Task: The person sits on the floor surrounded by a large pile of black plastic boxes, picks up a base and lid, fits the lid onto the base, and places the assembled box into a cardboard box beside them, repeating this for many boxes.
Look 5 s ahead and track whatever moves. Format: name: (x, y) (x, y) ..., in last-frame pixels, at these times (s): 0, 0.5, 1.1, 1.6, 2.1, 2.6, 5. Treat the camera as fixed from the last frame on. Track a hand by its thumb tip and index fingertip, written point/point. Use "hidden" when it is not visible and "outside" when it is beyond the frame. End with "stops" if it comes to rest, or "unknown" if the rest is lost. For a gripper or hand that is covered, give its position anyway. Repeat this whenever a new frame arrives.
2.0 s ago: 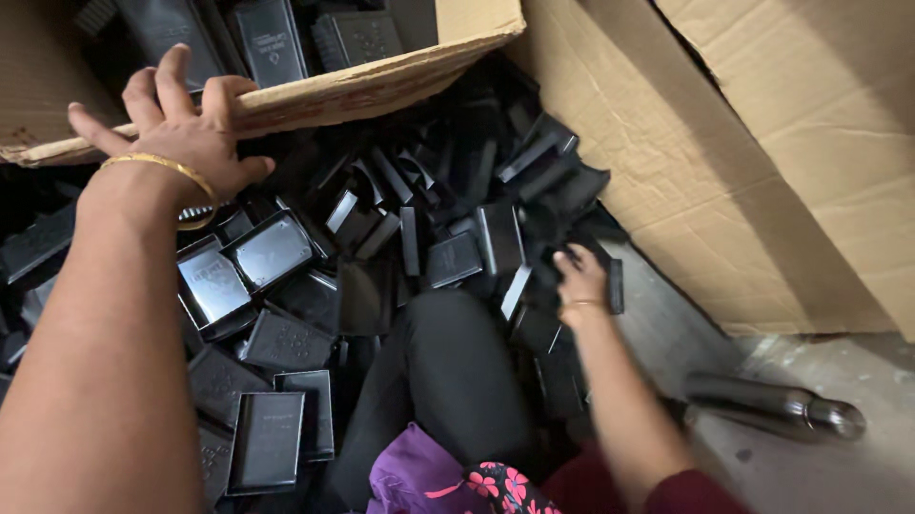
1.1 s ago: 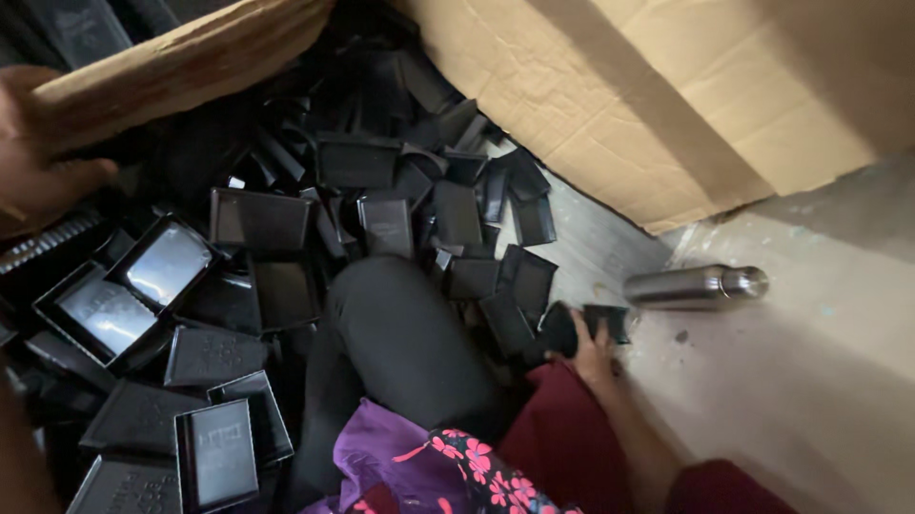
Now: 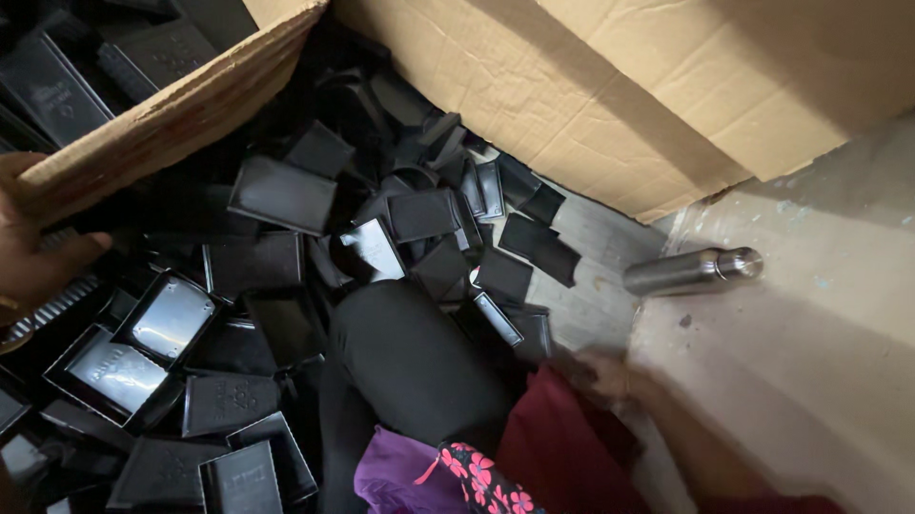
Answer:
open cardboard box: (136, 86) (106, 85) (55, 98) (24, 89) (20, 103) (107, 61) hidden
steel water bottle: (693, 271) (693, 271) (693, 271) (693, 271) (693, 271) (693, 271) (664, 277)
left hand: (108, 231)/(60, 160) (116, 240)/(28, 163) (134, 237)/(55, 161) (139, 232)/(64, 154) (144, 233)/(69, 156) (127, 235)/(38, 157) unknown
right hand: (577, 381)/(569, 360) (517, 329)/(520, 324) (472, 313)/(485, 271) (455, 251)/(447, 237) (480, 271)/(468, 262) (485, 275)/(467, 260) (648, 212)/(654, 216)

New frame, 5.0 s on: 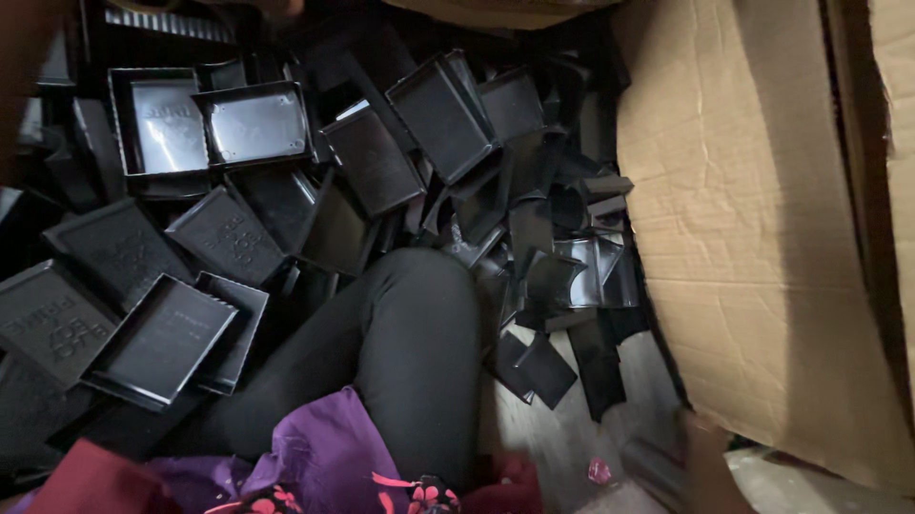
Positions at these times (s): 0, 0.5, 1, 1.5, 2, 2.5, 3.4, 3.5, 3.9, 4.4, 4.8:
black plastic box base: hidden hidden hidden (170, 263) (129, 251) (117, 242) (106, 256) (96, 254) (86, 241) (77, 286) outside
black plastic box lid: hidden hidden hidden hidden (399, 135) (331, 108) (157, 186) (128, 227) (99, 241) (83, 274) outside
right hand: (688, 403)/(687, 411) (576, 306)/(583, 302) (387, 213)/(395, 191) (411, 153)/(415, 126) (392, 172)/(404, 148) (368, 170)/(375, 143) (160, 274)/(186, 180) (110, 280)/(170, 169) (84, 321)/(116, 218) (118, 340)/(148, 274) (131, 51)/(149, 15)

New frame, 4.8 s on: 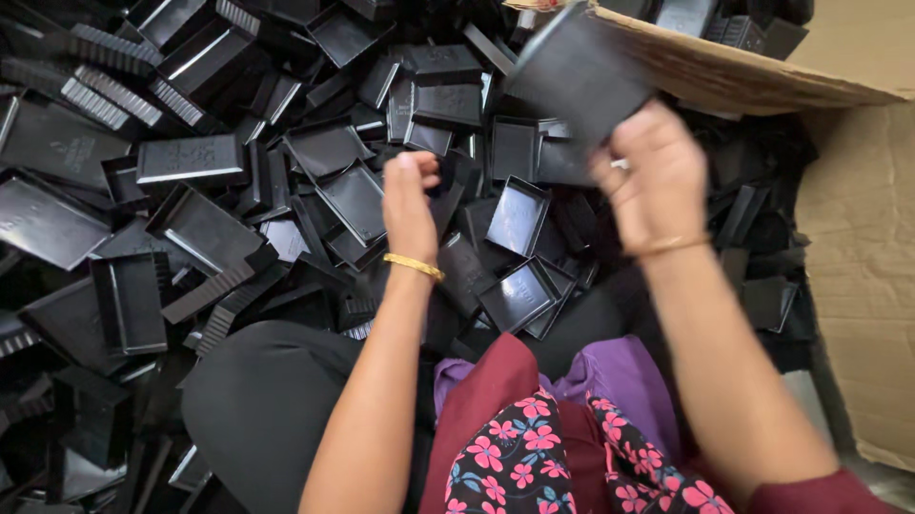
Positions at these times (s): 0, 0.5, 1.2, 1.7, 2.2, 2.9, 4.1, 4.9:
black plastic box base: hidden (504, 248) (460, 239) (461, 237) (475, 256) hidden hidden hidden
black plastic box lid: hidden hidden hidden hidden hidden hidden (504, 221) (494, 202)
left hand: (407, 158)/(430, 164) (490, 196)/(482, 180) (425, 177)/(467, 172) (425, 181)/(465, 177) (440, 182)/(428, 218) (557, 230)/(567, 220) (469, 179)/(492, 180) (427, 165)/(454, 183)
right hand: (624, 118)/(622, 100) (525, 242)/(525, 230) (484, 263)/(509, 248) (474, 274)/(486, 235) (500, 266)/(506, 244) (693, 123)/(698, 109) (507, 242)/(517, 204) (530, 227)/(547, 212)

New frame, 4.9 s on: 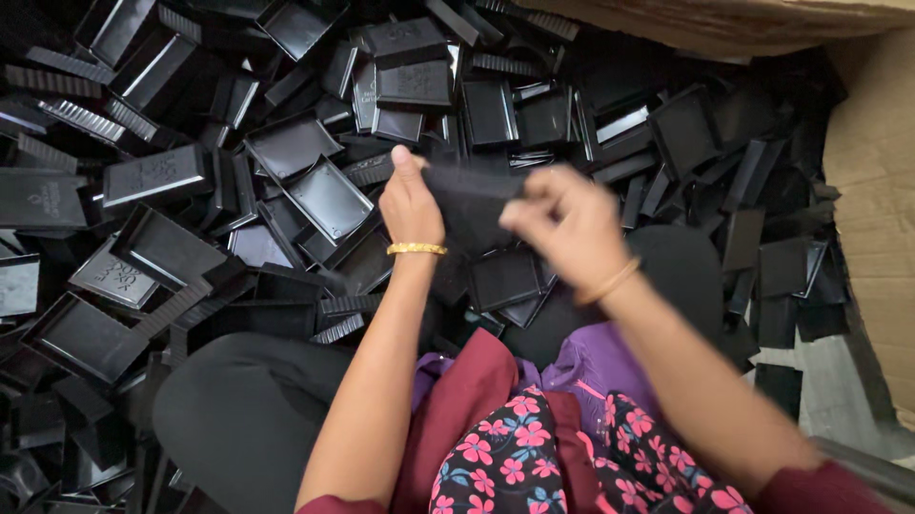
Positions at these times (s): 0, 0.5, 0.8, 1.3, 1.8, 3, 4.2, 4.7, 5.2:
black plastic box base: hidden hidden (486, 174) (464, 206) (481, 212) hidden hidden hidden hidden
black plastic box lid: hidden (555, 195) (548, 174) (509, 207) (497, 209) hidden hidden hidden hidden
black plastic box base: hidden hidden hidden hidden hidden (464, 209) (423, 185) (453, 199) (452, 203)
black plastic box lid: hidden hidden hidden hidden hidden hidden (545, 135) (483, 178) (465, 200)
left hand: (399, 153)/(433, 169) (515, 206)/(511, 182) (460, 152)/(470, 126) (432, 155)/(467, 153) (464, 162)/(490, 159) (462, 268)/(472, 252) (365, 138)/(408, 133) (420, 143)/(451, 143) (419, 140)/(457, 140)
right hand: (511, 209)/(529, 191) (556, 228)/(561, 200) (567, 194)/(575, 160) (502, 228)/(527, 190) (488, 232)/(514, 190) (512, 275)/(499, 210) (556, 163)/(570, 160) (476, 215)/(500, 168) (465, 235)/(471, 193)

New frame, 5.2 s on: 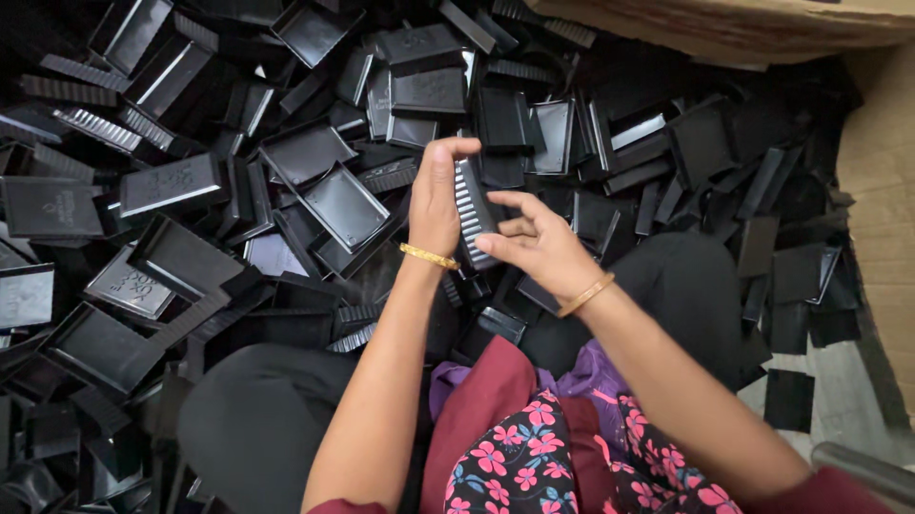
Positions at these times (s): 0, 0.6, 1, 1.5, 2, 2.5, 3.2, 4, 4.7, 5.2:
black plastic box base: hidden hidden hidden (503, 152) (485, 216) (487, 205) (586, 30) hidden hidden hidden
black plastic box lid: hidden hidden hidden (563, 165) (510, 194) (503, 201) (593, 23) hidden hidden hidden
black plastic box base: hidden hidden hidden hidden hidden hidden hidden (478, 189) (439, 188) (424, 177)
black plastic box lid: hidden hidden hidden hidden hidden hidden hidden (524, 144) (518, 189) (533, 149)
left hand: (436, 149)/(472, 149) (403, 161)/(410, 187) (506, 152)/(493, 151) (468, 165)/(469, 124) (460, 163)/(498, 166) (455, 155)/(493, 152) (440, 143)/(451, 148) (452, 163)/(465, 137) (415, 127)/(424, 84) (397, 119)/(409, 85)
right hand: (480, 244)/(485, 201) (484, 259)/(500, 231) (768, 1)/outside (568, 191)/(581, 158) (520, 213)/(516, 186) (489, 250)/(514, 189) (645, 34)/(637, 52) (528, 169)/(530, 146) (519, 227)/(530, 179) (557, 200)/(549, 162)

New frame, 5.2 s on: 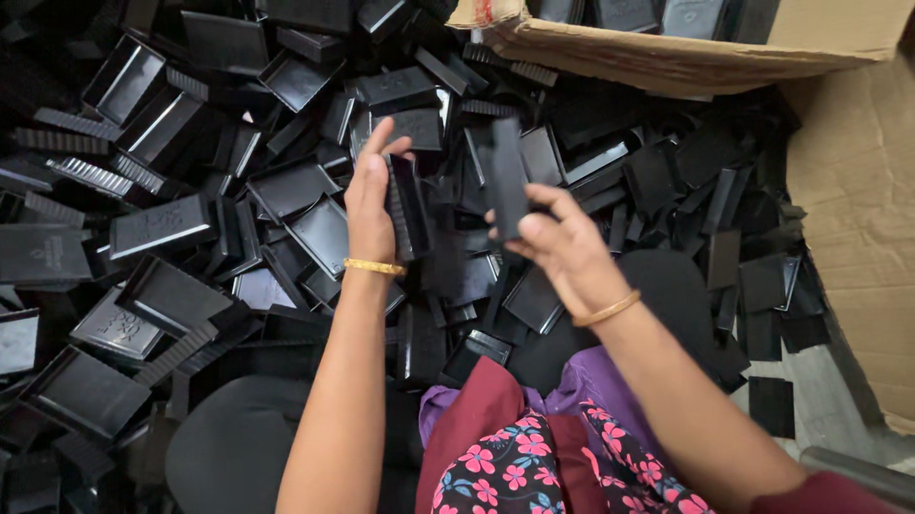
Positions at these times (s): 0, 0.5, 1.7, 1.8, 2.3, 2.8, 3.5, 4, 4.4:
black plastic box base: (406, 208) (432, 231) (446, 230) (446, 233) (447, 237) (624, 9) hidden hidden hidden
black plastic box lid: (506, 178) (450, 217) (457, 225) (457, 228) (452, 227) (629, 5) hidden hidden hidden
black plastic box base: (323, 233) (323, 233) (323, 233) (323, 233) (323, 233) (346, 213) (374, 188) (389, 207) (430, 247)
left hand: (378, 156)/(389, 124) (403, 165)/(443, 154) (407, 156)/(444, 154) (405, 160)/(437, 150) (371, 162)/(402, 187) (342, 170)/(341, 157) (350, 171)/(350, 130) (356, 155)/(372, 145) (430, 185)/(442, 180)
right hand: (531, 224)/(522, 189) (464, 264)/(467, 220) (463, 276)/(473, 225) (460, 277)/(472, 223) (485, 259)/(481, 231) (648, 28)/(615, 24) (452, 216)/(468, 184) (476, 169)/(486, 154) (472, 214)/(475, 203)

